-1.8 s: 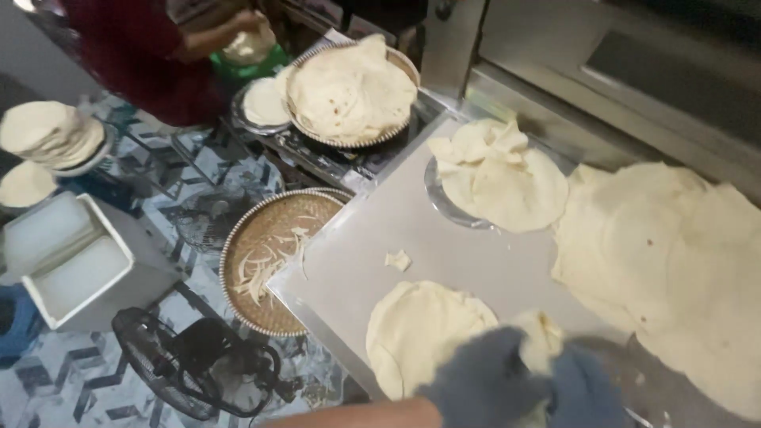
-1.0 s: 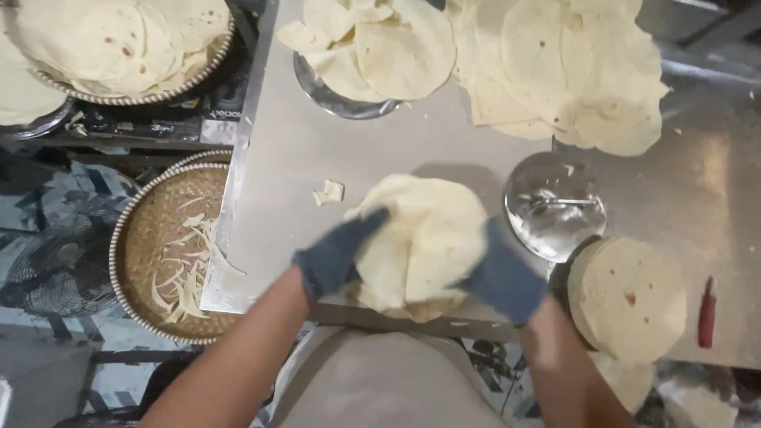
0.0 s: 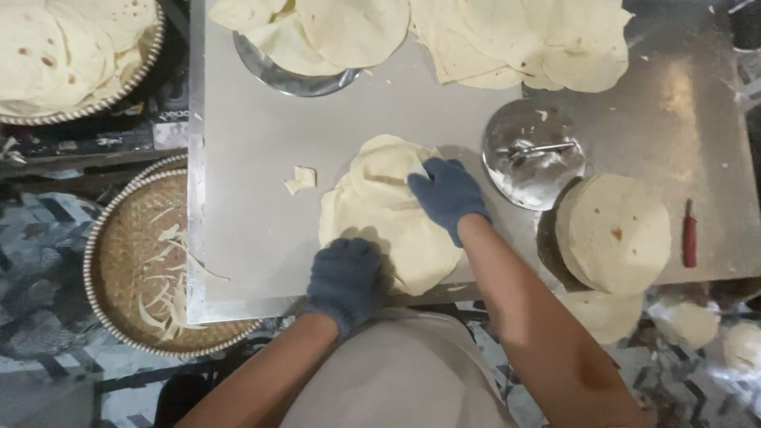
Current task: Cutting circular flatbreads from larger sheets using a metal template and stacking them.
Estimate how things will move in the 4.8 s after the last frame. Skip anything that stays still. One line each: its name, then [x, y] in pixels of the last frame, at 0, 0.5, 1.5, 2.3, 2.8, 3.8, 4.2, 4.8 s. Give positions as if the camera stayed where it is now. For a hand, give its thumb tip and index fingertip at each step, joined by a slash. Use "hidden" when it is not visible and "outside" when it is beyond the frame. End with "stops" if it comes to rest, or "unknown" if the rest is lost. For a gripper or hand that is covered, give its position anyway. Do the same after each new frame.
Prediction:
pale round flatbread: [395, 208] [517, 189] [388, 195] [394, 229] [392, 228] [397, 222] stops
left hand: [386, 278]/[374, 268] [376, 279]/[373, 261] [400, 201]/[415, 201] [363, 241]/[360, 240] [356, 258]/[333, 231] [444, 234]/[414, 202] [452, 218]/[420, 192] [422, 224]/[386, 198]
right hand: [417, 178]/[432, 165] [558, 161]/[541, 137] [425, 254]/[423, 240] [451, 250]/[444, 250] [439, 254]/[454, 256] [545, 13]/outside outside unknown

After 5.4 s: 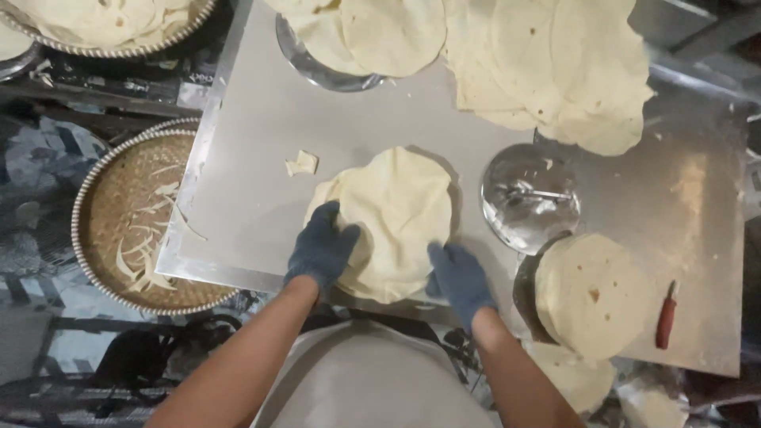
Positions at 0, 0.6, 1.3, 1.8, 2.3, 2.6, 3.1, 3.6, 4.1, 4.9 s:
pale round flatbread: [390, 222] [387, 243] [387, 243] [387, 243] [387, 243] [387, 243] hidden hidden hidden hidden
pale round flatbread: hidden hidden [608, 52] [593, 50] [685, 106] [620, 254] [379, 245] [386, 244] stops
pale round flatbread: hidden hidden hidden hidden hidden hidden [603, 60] [603, 60] [603, 60] [659, 236]
left hand: [356, 226]/[333, 206] [435, 239]/[424, 203] [451, 248]/[438, 210] [448, 246]/[435, 209] [440, 243]/[426, 204] [435, 250]/[415, 212] [339, 240]/[326, 216] [402, 242]/[388, 204] [443, 245]/[427, 206] [440, 245]/[421, 202]
right hand: [429, 247]/[428, 262] [436, 255]/[436, 273] [574, 57]/[590, 47] [572, 37]/[588, 35] [735, 108]/[748, 97] [628, 250]/[643, 223] [441, 263]/[433, 270] [440, 256]/[442, 270] [559, 70]/[577, 54] [660, 191]/[653, 177]

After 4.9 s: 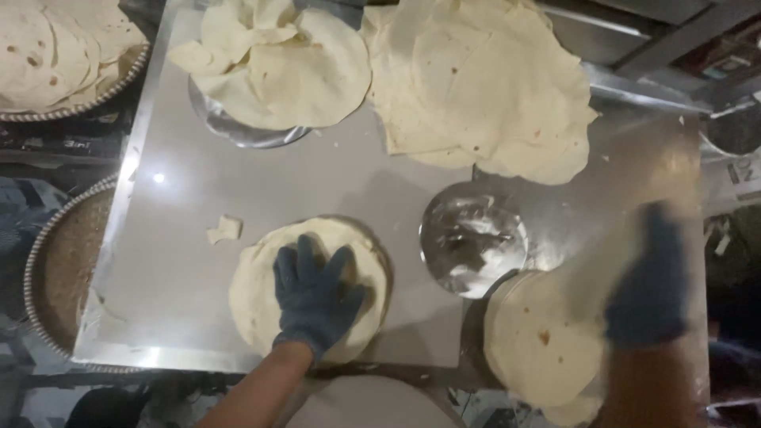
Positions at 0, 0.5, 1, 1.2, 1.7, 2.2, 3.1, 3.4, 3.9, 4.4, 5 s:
pale round flatbread: [601, 271] [298, 294] [302, 289] [302, 289] [302, 289] [302, 289] hidden hidden hidden hidden hidden
pale round flatbread: hidden hidden hidden hidden [532, 114] [672, 225] [307, 288] [298, 279] stops
left hand: [364, 290]/[345, 243] [245, 294]/[235, 263] [347, 302]/[335, 257] [357, 301]/[343, 258] [362, 308]/[351, 261] [357, 294]/[342, 251] [251, 285]/[222, 250] [356, 284]/[338, 245] [358, 285]/[338, 247] [343, 296]/[322, 261] [341, 288]/[320, 258]
right hand: [596, 225]/[593, 208] [353, 318]/[350, 321] [366, 307]/[373, 323] [435, 234]/[435, 241] [508, 109]/[513, 102] [713, 157]/[729, 135] [357, 300]/[365, 310] [370, 294]/[373, 308] [539, 106]/[555, 90] [560, 73]/[563, 67] [564, 75]/[567, 77]

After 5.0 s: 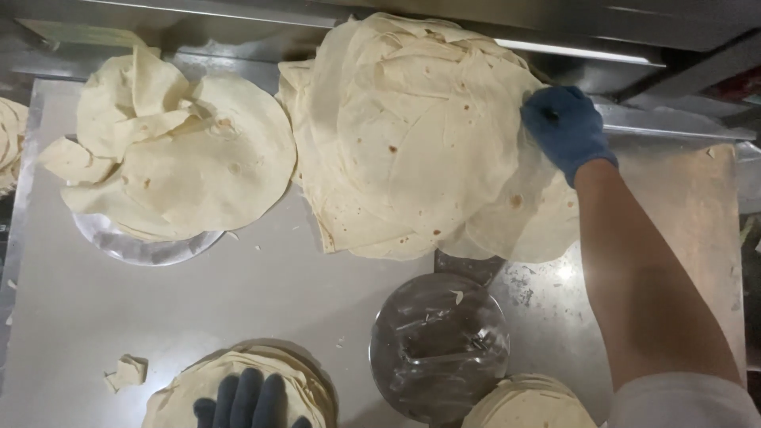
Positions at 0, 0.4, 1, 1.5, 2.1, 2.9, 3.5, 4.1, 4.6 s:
pale round flatbread: [523, 149] [539, 112] outside outside [241, 414] [241, 414] [241, 414] [241, 414] hidden
pale round flatbread: hidden hidden hidden hidden hidden [502, 191] [715, 172] outside outside
left hand: [289, 406]/[261, 371] [290, 405]/[261, 373] outside/[271, 392] outside/[162, 417] [252, 427]/[221, 381] outside/[283, 381] outside/[279, 384] outside/[159, 409] outside/[154, 427]
right hand: [523, 108]/[529, 108] [582, 78]/[584, 73] [572, 405]/[569, 358] outside outside [458, 199]/[472, 190] outside outside outside

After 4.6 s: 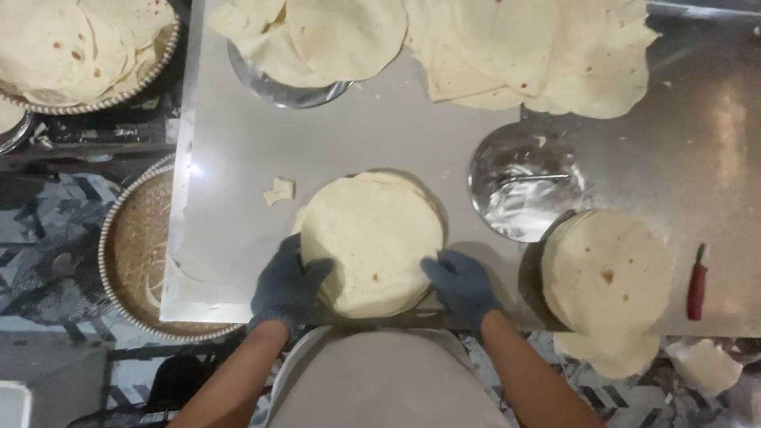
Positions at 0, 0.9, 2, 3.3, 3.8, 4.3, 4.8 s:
pale round flatbread: [370, 246] [388, 230] [388, 230] hidden hidden hidden hidden
pale round flatbread: hidden [619, 39] [515, 241] [389, 236] [389, 236] [389, 236] hidden
pale round flatbread: hidden hidden hidden [636, 43] [609, 69] [662, 228] [388, 235]
left hand: [329, 263]/[305, 238] [429, 244]/[409, 205] [402, 273]/[382, 230] [440, 235]/[419, 196] [430, 237]/[410, 199] [419, 238]/[389, 202] [342, 238]/[317, 208]
right hand: [426, 261]/[430, 273] [587, 5]/outside [539, 174]/[503, 171] [577, 54]/[592, 45] [624, 77]/[640, 64] [707, 172]/[691, 163] [451, 238]/[450, 246]

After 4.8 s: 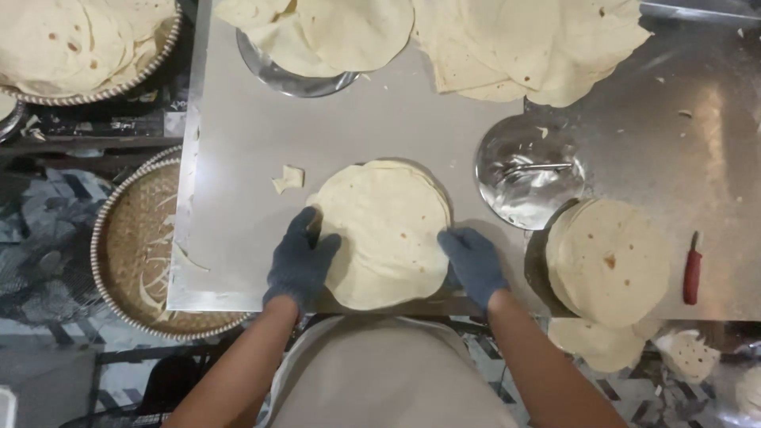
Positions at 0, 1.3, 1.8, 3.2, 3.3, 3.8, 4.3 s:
pale round flatbread: [380, 235] [354, 249] [354, 249] [354, 249] [354, 249] hidden hidden
pale round flatbread: hidden [510, 31] [510, 26] [449, 182] [392, 200] [362, 239] [355, 249]
left hand: [336, 238]/[311, 210] [436, 232]/[414, 191] [436, 235]/[415, 194] [375, 212]/[371, 188] [343, 223]/[339, 196] [324, 252]/[291, 230] [277, 195]/[262, 194]
right hand: [442, 236]/[441, 244] [496, 65]/[502, 62] [519, 36]/[525, 34] [540, 168]/[495, 134] [468, 214]/[460, 204] [423, 247]/[431, 261] [682, 235]/[678, 243]

